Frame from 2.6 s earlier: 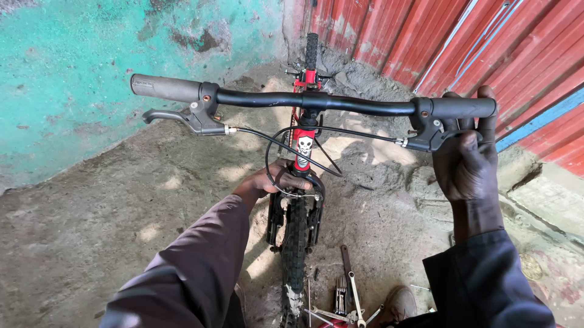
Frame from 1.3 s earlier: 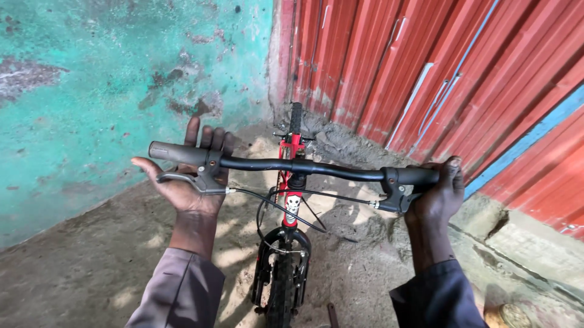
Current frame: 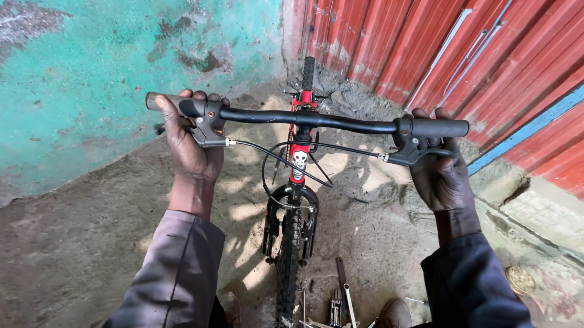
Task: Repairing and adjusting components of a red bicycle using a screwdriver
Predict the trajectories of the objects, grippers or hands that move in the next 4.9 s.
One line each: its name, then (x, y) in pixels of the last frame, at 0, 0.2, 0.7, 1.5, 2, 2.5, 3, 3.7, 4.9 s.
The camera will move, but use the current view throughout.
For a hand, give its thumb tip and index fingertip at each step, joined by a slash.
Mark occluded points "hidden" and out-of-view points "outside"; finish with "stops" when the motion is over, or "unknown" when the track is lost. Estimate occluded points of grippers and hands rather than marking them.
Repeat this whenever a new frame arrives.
left hand: (152, 99)/(186, 90) (157, 104)/(189, 93) (160, 102)/(190, 94) (178, 100)/(200, 96) (179, 107)/(202, 102) (175, 102)/(198, 99) (166, 101)/(191, 100) (262, 201)/(265, 176) (288, 181)/(286, 184)
right hand: (446, 161)/(443, 113) (450, 153)/(446, 124) (458, 154)/(445, 120) (427, 133)/(439, 127) (449, 180)/(435, 116) (448, 151)/(453, 111) (458, 163)/(454, 110) (463, 152)/(458, 119) (340, 279)/(335, 273)

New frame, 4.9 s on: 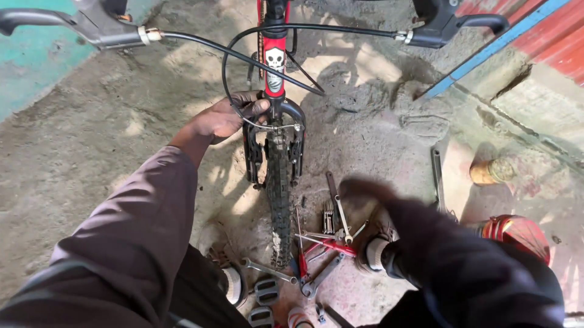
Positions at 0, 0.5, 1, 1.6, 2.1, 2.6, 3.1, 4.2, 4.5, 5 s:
red bicycle: (275, 68) (284, 84) (298, 81) (281, 72) (258, 73) (252, 74) (251, 74) (262, 77) stops
red-handled screwdriver: (300, 248) (300, 248) (300, 248) (398, 182) (373, 154) (372, 148) (369, 149) (365, 145) (364, 142) (368, 145)
left hand: (270, 103)/(268, 107) (281, 116)/(268, 124) (292, 117)/(287, 116) (289, 119)/(280, 117) (296, 111)/(281, 119) (288, 114)/(278, 116) (285, 113)/(276, 113) (293, 117)/(286, 114) stops

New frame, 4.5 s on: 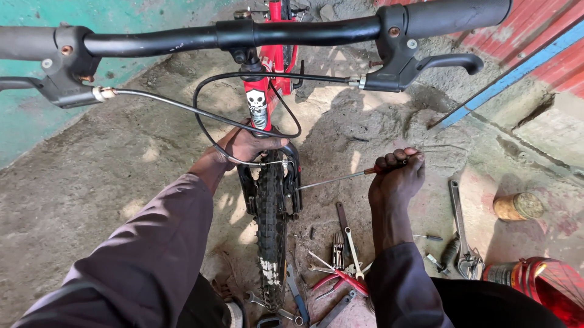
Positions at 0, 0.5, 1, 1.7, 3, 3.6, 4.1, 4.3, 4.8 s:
red bicycle: (257, 107) (255, 110) (266, 116) (269, 115) (280, 117) (275, 114) (269, 112) stops
red-handled screwdriver: (352, 175) (356, 178) (357, 182) (423, 129) (399, 142) (370, 169) (359, 169) stops
left hand: (292, 147)/(285, 142) (289, 146)/(283, 142) (295, 153)/(288, 148) (298, 150)/(295, 146) (301, 155)/(301, 154) (301, 155)/(298, 147) (300, 153)/(292, 148) stops
right hand: (421, 153)/(411, 152) (425, 151)/(415, 162) (429, 156)/(415, 156) (473, 72)/(460, 90) (494, 81)/(470, 34) (417, 125)/(420, 128) (412, 136)/(409, 143) stops

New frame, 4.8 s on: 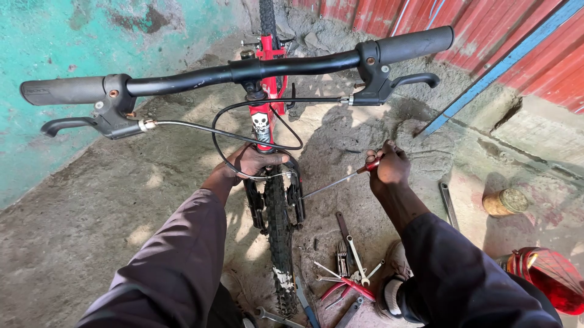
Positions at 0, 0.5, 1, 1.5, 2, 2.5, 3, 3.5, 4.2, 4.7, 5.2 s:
red-handled screwdriver: (348, 177) (348, 177) (348, 178) (351, 179) (350, 184) (351, 191) (350, 187) (349, 182) (382, 185) (357, 191) (357, 191)
right hand: (390, 141)/(388, 146) (388, 143)/(387, 147) (380, 158)/(378, 166) (374, 172)/(377, 169) (377, 172)/(379, 178) (373, 191)/(374, 187) (369, 194)/(369, 186) (373, 192)/(377, 188) (388, 182)/(399, 182) (423, 102)/(418, 53) (423, 79)/(448, 25)

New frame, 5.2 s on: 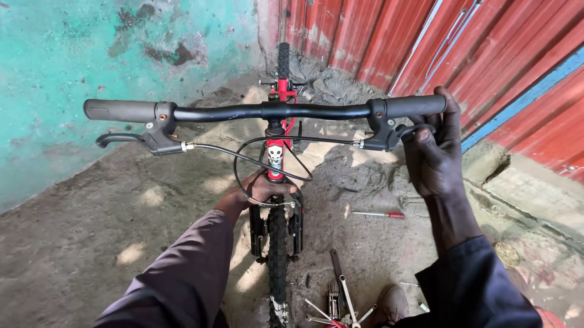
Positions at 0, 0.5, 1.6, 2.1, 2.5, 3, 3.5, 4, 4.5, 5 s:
red bicycle: (275, 159) (276, 159) (279, 159) (279, 138) (260, 132) (268, 138) (277, 157) (275, 155) (275, 158) (278, 159)
left hand: (301, 193)/(294, 187) (292, 193)/(294, 190) (297, 191)/(292, 190) (297, 163)/(282, 170) (281, 157)/(273, 163) (286, 165)/(275, 167) (291, 187)/(286, 187) (291, 187)/(282, 185) (296, 189)/(287, 186) (294, 188)/(290, 182)
right hand: (421, 131)/(442, 89) (420, 143)/(437, 88) (393, 151)/(395, 142) (314, 277)/(327, 272) (358, 295)/(366, 287) (358, 274)/(367, 266) (402, 183)/(392, 163) (421, 124)/(420, 91) (430, 118)/(417, 101) (344, 158)/(327, 144)

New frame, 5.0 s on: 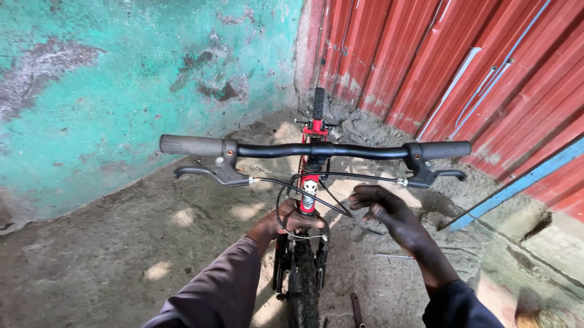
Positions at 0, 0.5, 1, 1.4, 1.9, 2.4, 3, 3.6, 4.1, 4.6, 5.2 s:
red bicycle: (308, 194) (309, 189) (314, 195) (312, 197) (310, 193) (317, 192) (266, 176) (259, 182) (262, 179) (263, 187) (248, 184)
left hand: (321, 225)/(317, 218) (306, 218)/(305, 206) (206, 180)/(223, 133) (198, 159)/(218, 120) (286, 255)/(276, 239) (301, 230)/(296, 217) (246, 206)/(247, 201) (213, 199)/(208, 202) (270, 211)/(271, 213) (309, 232)/(298, 242) (291, 169)/(290, 159)
right hand: (375, 202)/(358, 186) (445, 183)/(408, 146) (459, 163)/(445, 147) (463, 164)/(445, 151) (452, 164)/(442, 150) (460, 167)/(448, 150) (421, 223)/(386, 180) (373, 183)/(380, 173) (358, 195)/(368, 167) (372, 191)/(363, 170) (364, 205)/(366, 193)

